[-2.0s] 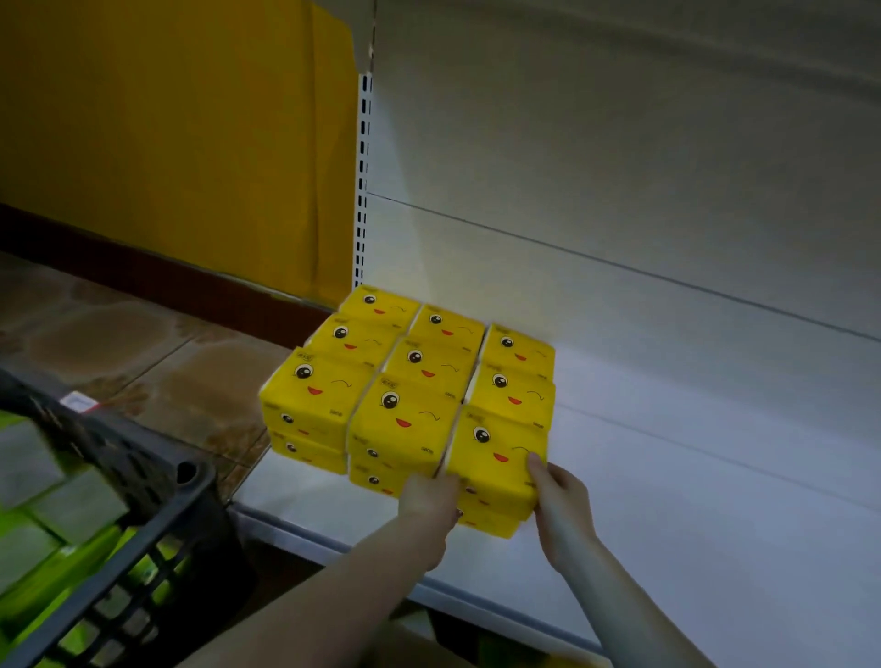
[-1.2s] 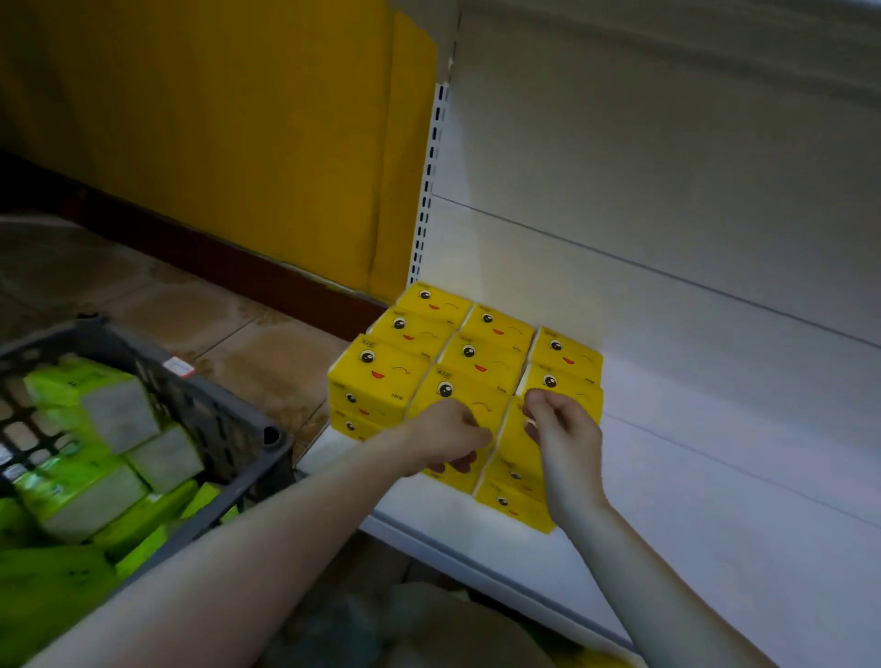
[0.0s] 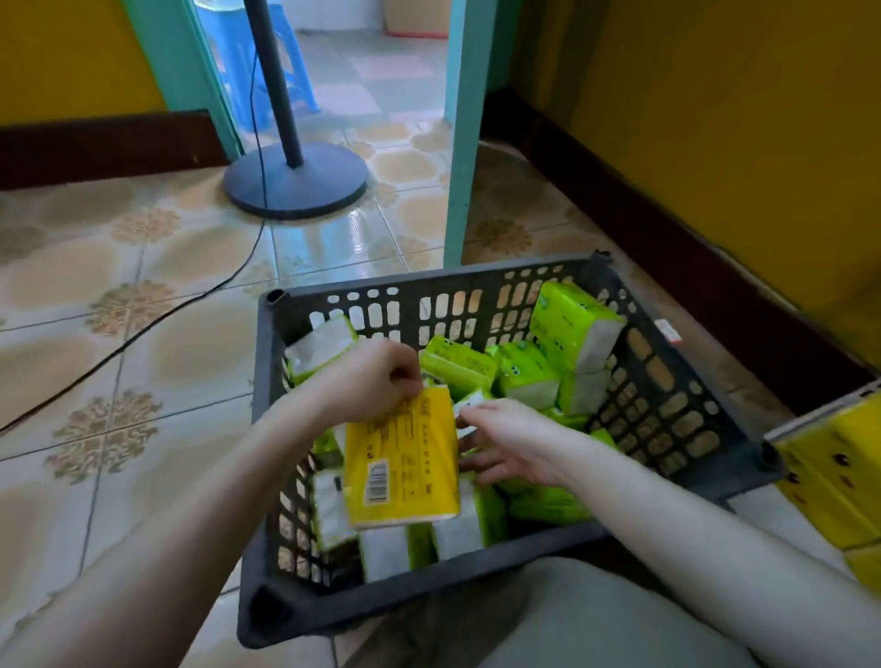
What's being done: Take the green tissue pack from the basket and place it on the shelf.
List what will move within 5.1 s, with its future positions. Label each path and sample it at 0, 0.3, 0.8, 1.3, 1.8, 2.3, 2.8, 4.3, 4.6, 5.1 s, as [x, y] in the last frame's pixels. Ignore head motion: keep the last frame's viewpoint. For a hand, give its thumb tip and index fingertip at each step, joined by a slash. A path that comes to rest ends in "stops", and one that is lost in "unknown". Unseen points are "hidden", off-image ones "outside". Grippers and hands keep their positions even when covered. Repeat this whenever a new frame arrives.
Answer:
yellow tissue pack with winking face: [401, 457] [636, 365] outside outside outside outside outside hidden hidden hidden
green tissue pack with smiley face: [500, 441] [500, 441] hidden hidden hidden hidden hidden [505, 438] [502, 447] [539, 354]
left hand: [422, 378]/[424, 386] [633, 285]/[634, 292] outside outside outside outside outside [503, 403]/[476, 394] [519, 413]/[482, 400] [500, 345]/[487, 329]
right hand: [455, 412]/[449, 427] [630, 359]/[573, 405] outside outside outside outside outside [530, 407]/[521, 407] [527, 432]/[500, 420] [590, 338]/[590, 344]

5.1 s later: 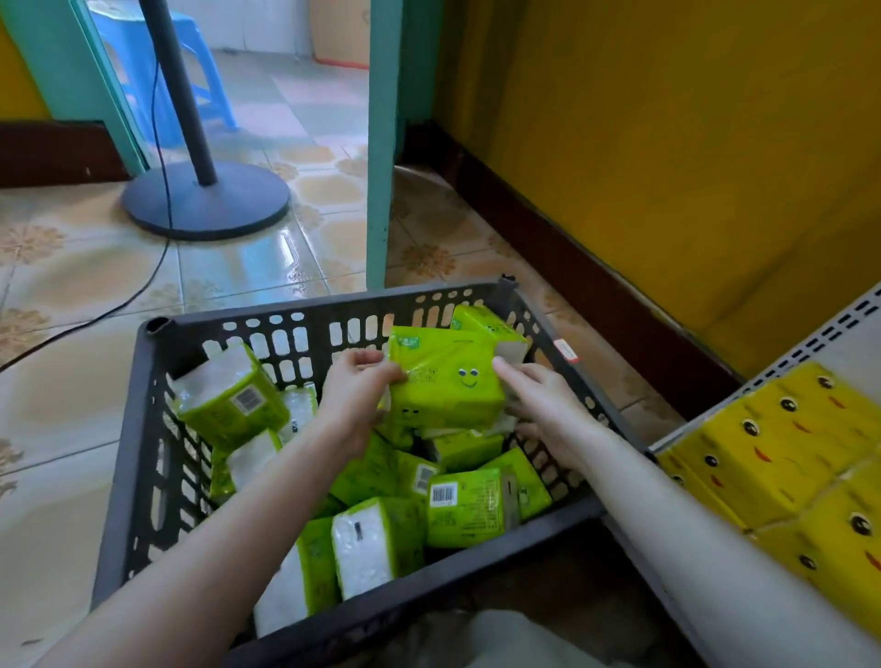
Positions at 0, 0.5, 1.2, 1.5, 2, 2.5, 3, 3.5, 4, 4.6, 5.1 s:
green tissue pack with smiley face: [443, 376] [503, 203] hidden hidden hidden hidden hidden hidden hidden hidden hidden
left hand: [403, 369]/[390, 354] [432, 209]/[434, 201] unknown
right hand: [488, 359]/[493, 365] [580, 181]/[582, 182] unknown

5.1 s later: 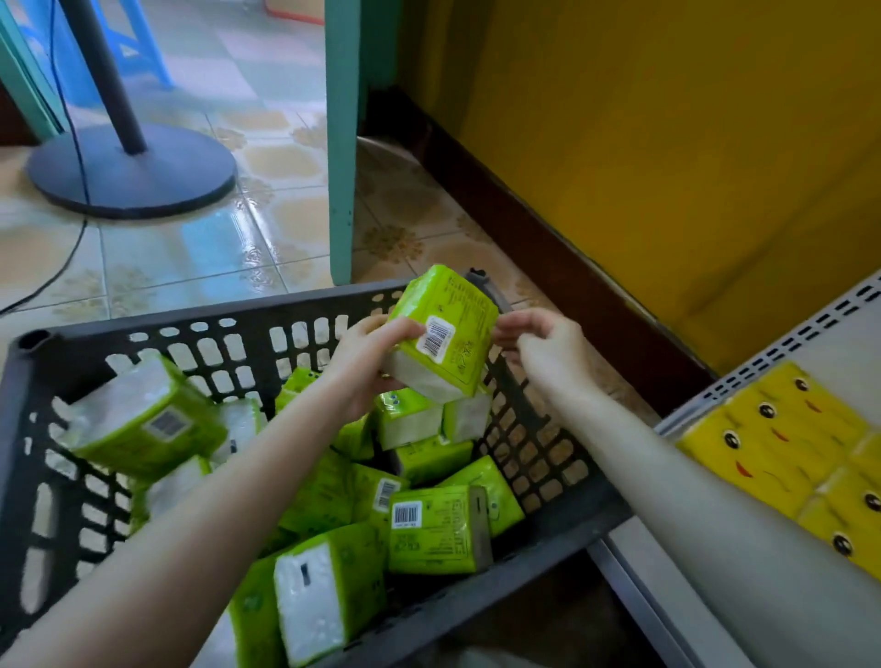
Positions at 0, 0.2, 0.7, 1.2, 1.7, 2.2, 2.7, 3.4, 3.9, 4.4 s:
green tissue pack with smiley face: [443, 333] [453, 285] [560, 131] hidden hidden hidden hidden hidden hidden hidden
left hand: [428, 330]/[423, 324] [439, 304]/[418, 262] [435, 142]/[404, 94] outside unknown
right hand: [527, 348]/[494, 324] [561, 283]/[543, 266] [636, 125]/[639, 95] unknown

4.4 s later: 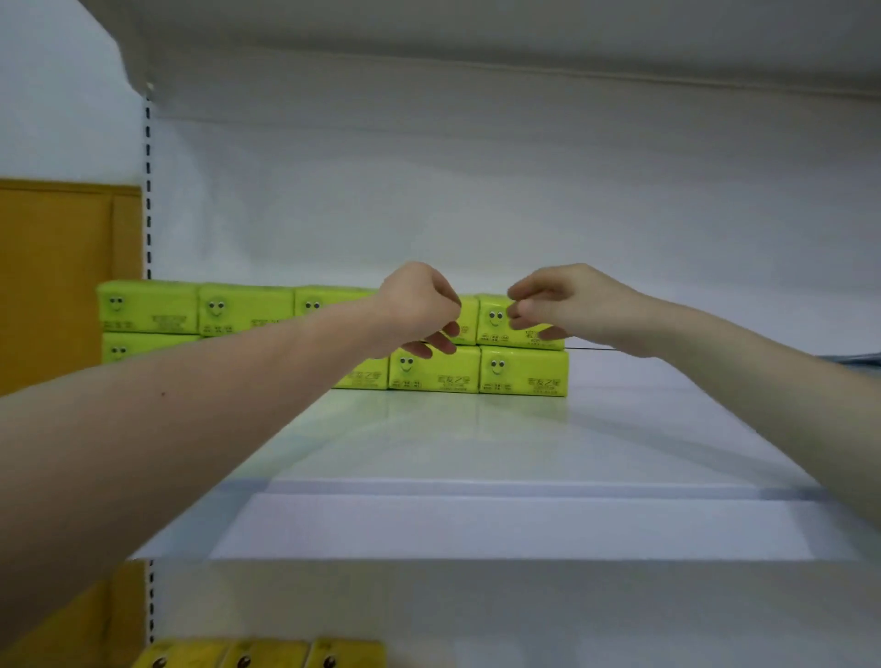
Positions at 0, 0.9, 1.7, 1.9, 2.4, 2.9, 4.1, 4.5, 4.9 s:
green tissue pack with smiley face: hidden hidden hidden hidden hidden hidden [637, 377] [610, 371] [610, 373]

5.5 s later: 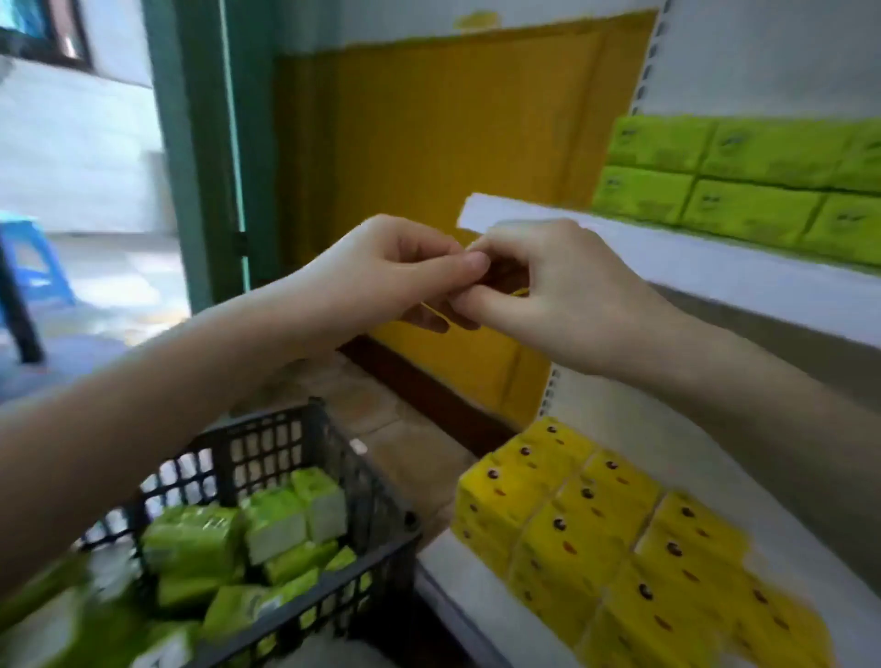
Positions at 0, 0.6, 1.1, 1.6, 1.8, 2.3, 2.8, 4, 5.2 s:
green tissue pack with smiley face: outside outside outside [201, 470] [225, 400] [334, 135] outside outside outside
left hand: [491, 269]/[489, 303] [149, 616]/[131, 640] [175, 636]/[173, 626] [162, 473]/[166, 450] [182, 407]/[204, 405] [291, 170]/[307, 183] outside outside outside
right hand: [443, 290]/[449, 291] [181, 642]/[202, 643] [219, 616]/[208, 601] [220, 434]/[231, 442] [244, 366]/[260, 368] [359, 105]/[393, 91] outside outside outside

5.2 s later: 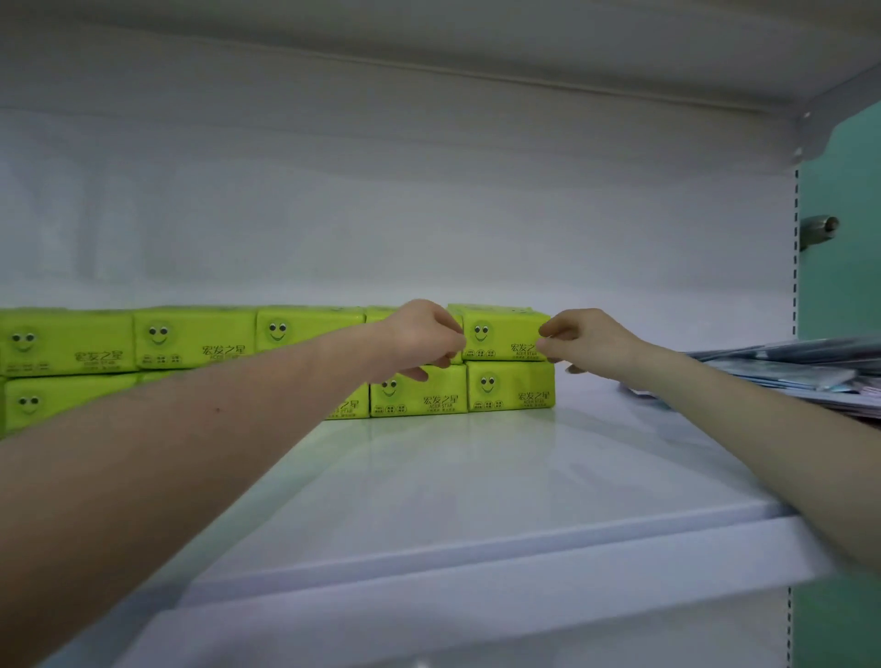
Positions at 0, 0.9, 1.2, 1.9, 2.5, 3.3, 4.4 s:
left hand: [459, 339]/[469, 336] [419, 368]/[419, 366] [300, 354]/[311, 354] unknown
right hand: [534, 341]/[535, 335] [519, 340]/[523, 337] [338, 341]/[341, 332] unknown

